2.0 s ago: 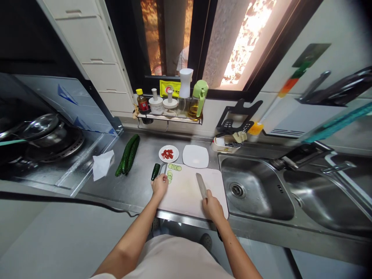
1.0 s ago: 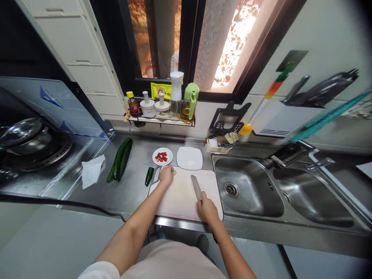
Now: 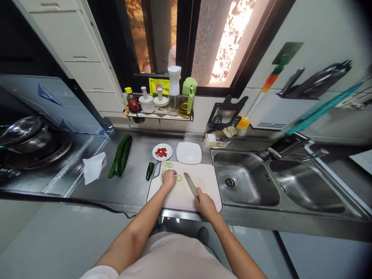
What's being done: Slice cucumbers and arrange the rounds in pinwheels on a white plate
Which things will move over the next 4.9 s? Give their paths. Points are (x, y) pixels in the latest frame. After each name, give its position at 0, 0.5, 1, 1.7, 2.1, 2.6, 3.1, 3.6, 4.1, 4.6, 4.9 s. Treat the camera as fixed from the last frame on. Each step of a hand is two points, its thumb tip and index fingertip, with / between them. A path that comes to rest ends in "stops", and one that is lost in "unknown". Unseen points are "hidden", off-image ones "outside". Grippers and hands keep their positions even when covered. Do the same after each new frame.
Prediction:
right hand: (199, 198)/(197, 193) (198, 203)/(195, 197) (197, 203)/(193, 196) (196, 202)/(192, 194) (194, 198)/(190, 192) (194, 197)/(189, 191) (195, 197)/(190, 190) (197, 200)/(191, 192) (194, 197)/(189, 190) stops

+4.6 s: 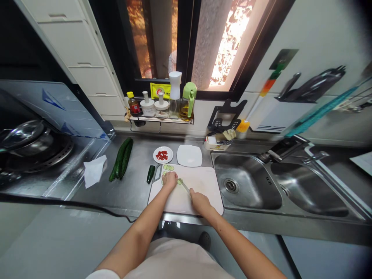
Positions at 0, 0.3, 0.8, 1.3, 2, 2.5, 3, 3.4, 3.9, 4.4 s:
kitchen knife: (187, 189) (187, 187) (188, 188) (193, 194) (201, 186) (199, 185) stops
cucumber slice: (180, 181) (180, 181) (180, 181) (180, 181) (180, 182) (181, 181) (174, 187) (165, 185) (164, 185) hidden
left hand: (176, 177)/(177, 177) (176, 177)/(177, 178) (176, 177)/(177, 178) (176, 177)/(177, 178) (179, 179)/(178, 178) (181, 181)/(180, 181) (174, 186)/(171, 186) (163, 184)/(162, 184) (161, 184)/(161, 184) (165, 177)/(165, 174)
right hand: (196, 197)/(191, 193) (196, 195)/(192, 192) (197, 196)/(192, 193) (201, 205)/(198, 200) (205, 198)/(204, 196) (203, 197)/(202, 194) stops

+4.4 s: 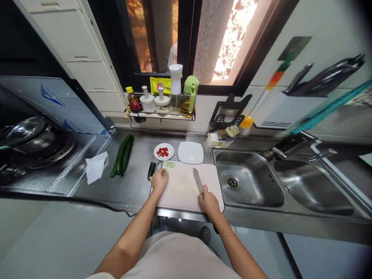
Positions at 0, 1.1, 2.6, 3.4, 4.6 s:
kitchen knife: (199, 182) (198, 182) (192, 192) (192, 192) (189, 190)
cucumber slice: (172, 165) (174, 166) (182, 180) stops
left hand: (166, 173)/(166, 171) (173, 165)/(174, 165) (179, 177)/(179, 175) stops
right hand: (203, 195)/(202, 191) (203, 195)/(202, 190) (201, 205)/(197, 199) (201, 206)/(196, 199) (198, 201)/(193, 194)

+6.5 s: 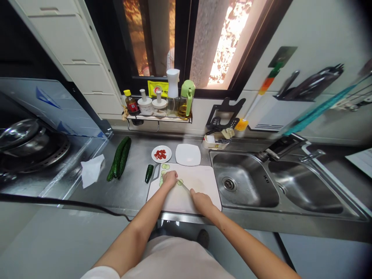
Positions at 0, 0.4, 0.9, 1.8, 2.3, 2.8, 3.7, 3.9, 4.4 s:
kitchen knife: (187, 189) (187, 189) (189, 191) (201, 184) stops
cucumber slice: (180, 182) (180, 182) (180, 182) (180, 181) (180, 181) (180, 181) (167, 186) (163, 186) (162, 187)
left hand: (177, 179)/(177, 177) (176, 179)/(177, 177) (177, 179)/(176, 177) (176, 179)/(177, 178) (178, 180)/(178, 178) (178, 180)/(179, 180) (167, 186)/(167, 185) (162, 186)/(161, 184) (159, 186)/(159, 185)
right hand: (197, 197)/(192, 194) (197, 197)/(192, 194) (200, 203)/(195, 197) (204, 196)/(204, 194) stops

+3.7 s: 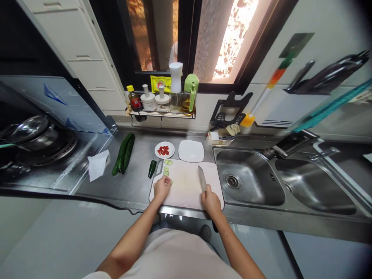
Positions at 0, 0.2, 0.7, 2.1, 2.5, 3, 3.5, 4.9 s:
kitchen knife: (203, 180) (202, 179) (202, 180) (202, 181) (202, 180) (201, 180) (201, 180) (193, 190)
cucumber slice: (170, 163) (170, 163) (170, 163) (170, 163) (170, 162) (174, 165) (184, 179) (183, 179)
left hand: (170, 181)/(170, 181) (165, 181)/(165, 180) (162, 181)/(163, 181) (169, 163)/(168, 160) (169, 163)/(169, 162) (172, 164)/(174, 164) (181, 177)/(183, 176) (180, 175)/(180, 174)
right hand: (206, 192)/(205, 190) (205, 192)/(205, 189) (205, 192)/(205, 189) (206, 193)/(205, 190) (206, 193)/(205, 190) (205, 192)/(205, 189) (205, 193)/(205, 189) (203, 201)/(199, 197)

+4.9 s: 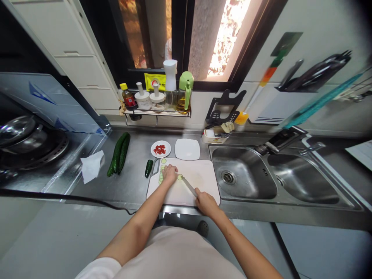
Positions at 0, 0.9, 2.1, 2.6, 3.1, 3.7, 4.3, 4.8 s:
kitchen knife: (190, 188) (189, 187) (187, 185) (188, 186) (187, 184) (187, 183) (193, 181) (200, 179)
right hand: (200, 198)/(196, 194) (198, 198)/(193, 192) (196, 195)/(191, 189) (198, 198)/(193, 191) (196, 195)/(192, 189) (198, 191)/(193, 188) (200, 191)/(198, 187) (204, 190)/(203, 185)

